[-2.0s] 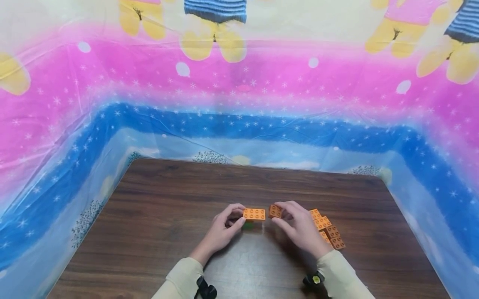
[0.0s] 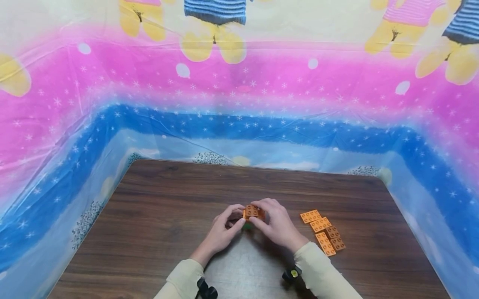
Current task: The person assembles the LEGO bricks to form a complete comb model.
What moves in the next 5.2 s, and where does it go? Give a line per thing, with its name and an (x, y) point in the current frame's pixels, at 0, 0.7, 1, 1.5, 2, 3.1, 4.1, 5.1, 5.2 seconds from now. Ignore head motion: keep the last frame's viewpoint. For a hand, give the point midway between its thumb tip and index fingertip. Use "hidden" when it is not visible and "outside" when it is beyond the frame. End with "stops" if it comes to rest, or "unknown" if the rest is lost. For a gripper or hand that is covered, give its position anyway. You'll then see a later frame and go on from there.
right hand: (245, 208) (244, 208) (244, 209) (243, 209) (243, 209) (246, 209) (283, 205) (299, 213) (299, 213)

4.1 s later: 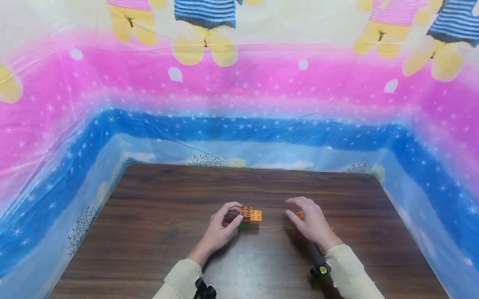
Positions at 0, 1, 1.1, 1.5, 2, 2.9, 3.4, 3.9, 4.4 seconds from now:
orange rectangular brick: (302, 216) (305, 215) (305, 214) (303, 213) (303, 209) (295, 203) (285, 204) (275, 206) (267, 208)
right hand: (279, 204) (294, 212) (295, 212) (293, 210) (292, 205) (284, 200) (276, 201) (267, 203) (259, 206)

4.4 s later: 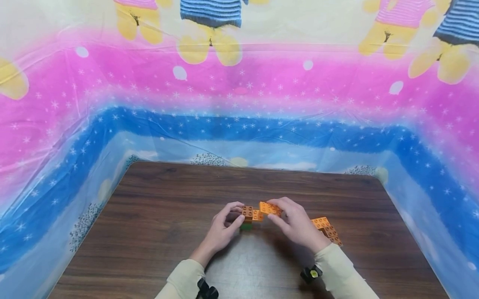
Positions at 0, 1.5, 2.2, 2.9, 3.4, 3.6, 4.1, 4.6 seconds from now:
orange rectangular brick: (270, 208) (253, 210) stops
right hand: (261, 206) (247, 207) (247, 207) (246, 208) (244, 206) (244, 207) (244, 207) (248, 204)

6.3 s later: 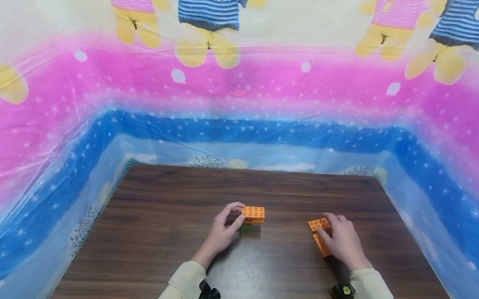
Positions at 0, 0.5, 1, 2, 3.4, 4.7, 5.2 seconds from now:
brown square brick: (330, 233) (330, 233) (331, 231) (331, 227) (303, 212) (265, 205) (255, 206)
right hand: (312, 219) (317, 223) (319, 225) (320, 223) (293, 208) (256, 203) (248, 204)

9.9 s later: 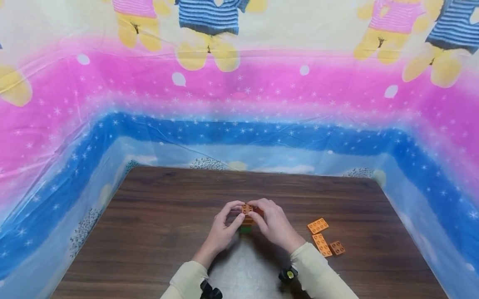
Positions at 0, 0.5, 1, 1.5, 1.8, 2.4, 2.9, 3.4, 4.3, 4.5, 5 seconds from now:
orange rectangular brick: (318, 226) (318, 226) (318, 226) (318, 226) (318, 226) (318, 226) (318, 226) (317, 226) (317, 222) (316, 219) (312, 215)
right hand: (243, 206) (243, 206) (243, 206) (251, 201) (275, 200) (311, 210) (312, 216) (311, 220) (312, 219) (311, 217) (307, 212)

